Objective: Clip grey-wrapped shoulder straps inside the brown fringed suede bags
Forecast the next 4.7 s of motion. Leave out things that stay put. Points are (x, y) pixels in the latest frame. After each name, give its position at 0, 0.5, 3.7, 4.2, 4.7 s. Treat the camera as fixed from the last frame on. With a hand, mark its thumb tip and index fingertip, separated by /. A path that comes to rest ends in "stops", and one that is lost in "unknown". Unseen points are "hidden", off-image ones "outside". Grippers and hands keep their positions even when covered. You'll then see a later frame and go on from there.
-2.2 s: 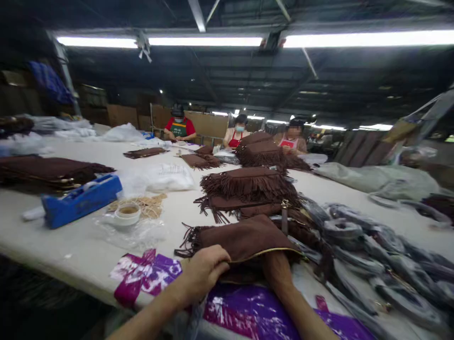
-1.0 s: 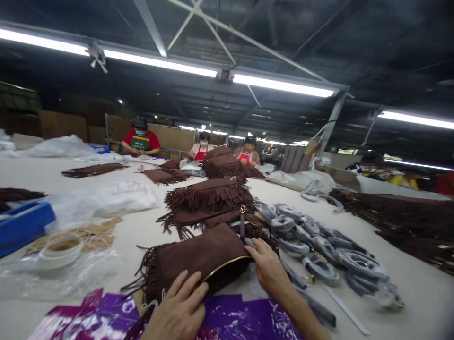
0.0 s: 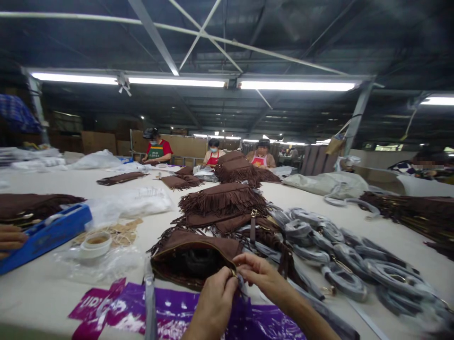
brown fringed suede bag: (197, 257) (194, 255) (234, 200) stops
brown fringed suede bag: hidden hidden (204, 226) (204, 228) (184, 236)
left hand: (237, 277)/(234, 290) (242, 302)/(235, 288) (203, 267)/(202, 268) (187, 247)/(192, 238) (204, 282)/(211, 283)
right hand: (238, 272)/(233, 266) (237, 282)/(231, 274) unknown

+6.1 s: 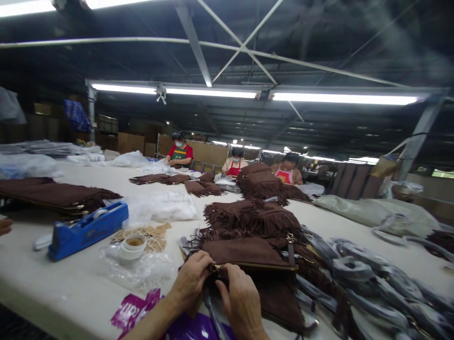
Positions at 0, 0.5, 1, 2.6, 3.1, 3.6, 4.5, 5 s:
brown fringed suede bag: (243, 257) (240, 263) (245, 265) (245, 265) (258, 256) (272, 251) (257, 248) (245, 248)
left hand: (207, 270)/(214, 271) (199, 269)/(209, 270) (160, 273)/(171, 263) unknown
right hand: (224, 281)/(223, 269) (307, 298)/(294, 288) (214, 317)/(209, 327) unknown

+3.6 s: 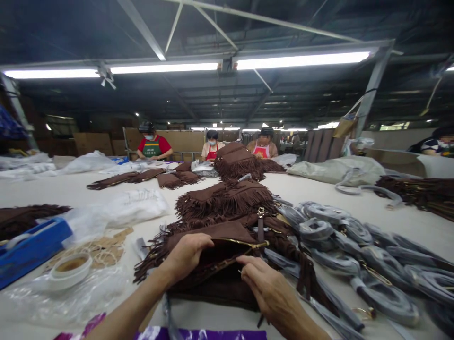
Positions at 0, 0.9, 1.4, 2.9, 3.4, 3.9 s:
brown fringed suede bag: (216, 246) (207, 243) (201, 243) (215, 237) (216, 230) (213, 243)
left hand: (205, 246)/(215, 252) (176, 256)/(200, 237) (174, 251)/(185, 232) (200, 235)/(196, 236) (323, 238)/(323, 230) (204, 207)/(206, 209)
right hand: (247, 274)/(239, 281) (201, 244)/(195, 251) (194, 256)/(191, 264) (183, 244)/(178, 247) unknown

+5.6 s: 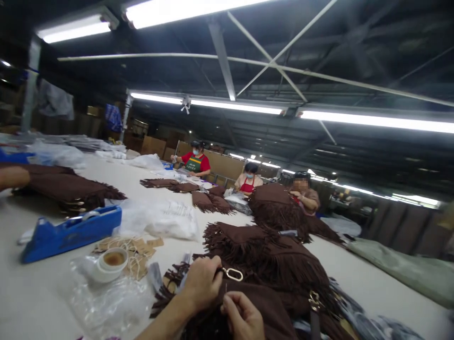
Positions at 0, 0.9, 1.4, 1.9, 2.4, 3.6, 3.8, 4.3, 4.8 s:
coiled grey-wrapped shoulder strap: (188, 279) (197, 284) (193, 287) (193, 284) (199, 282) (201, 284) stops
left hand: (217, 275)/(219, 276) (229, 289)/(236, 296) (223, 279)/(225, 285) (233, 276)/(228, 281) (242, 307)/(238, 308) (245, 306)/(238, 308) (241, 300)/(237, 303) (240, 304)/(238, 313) (239, 302)/(237, 313)

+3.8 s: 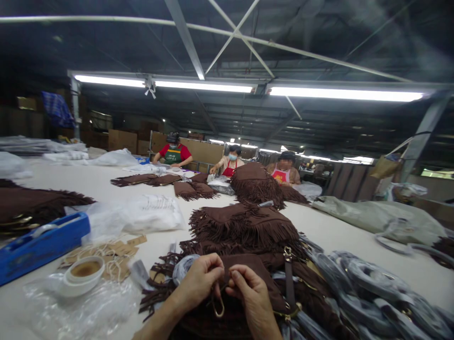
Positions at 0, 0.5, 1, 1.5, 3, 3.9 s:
brown fringed suede bag: (238, 276) (238, 276) (238, 276) (238, 276) (231, 288) (217, 294)
left hand: (225, 273)/(223, 276) (225, 276)/(223, 284) (224, 275)/(223, 284) (226, 275)/(223, 282) (202, 288)/(208, 298) outside
right hand: (232, 272)/(229, 272) (229, 274)/(226, 274) (227, 274)/(224, 275) (229, 275)/(220, 278) unknown

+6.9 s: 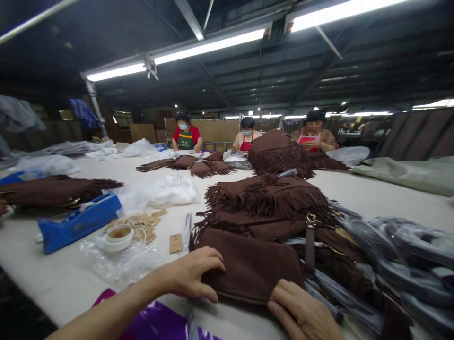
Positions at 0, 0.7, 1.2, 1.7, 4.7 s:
brown fringed suede bag: (248, 267) (233, 271) (233, 271) (233, 271) hidden
left hand: (218, 296)/(226, 272) (190, 274)/(203, 275) (195, 274)/(207, 280) (146, 258)/(160, 248) outside/(448, 290)
right hand: (269, 298)/(274, 311) (185, 298)/(178, 296) unknown

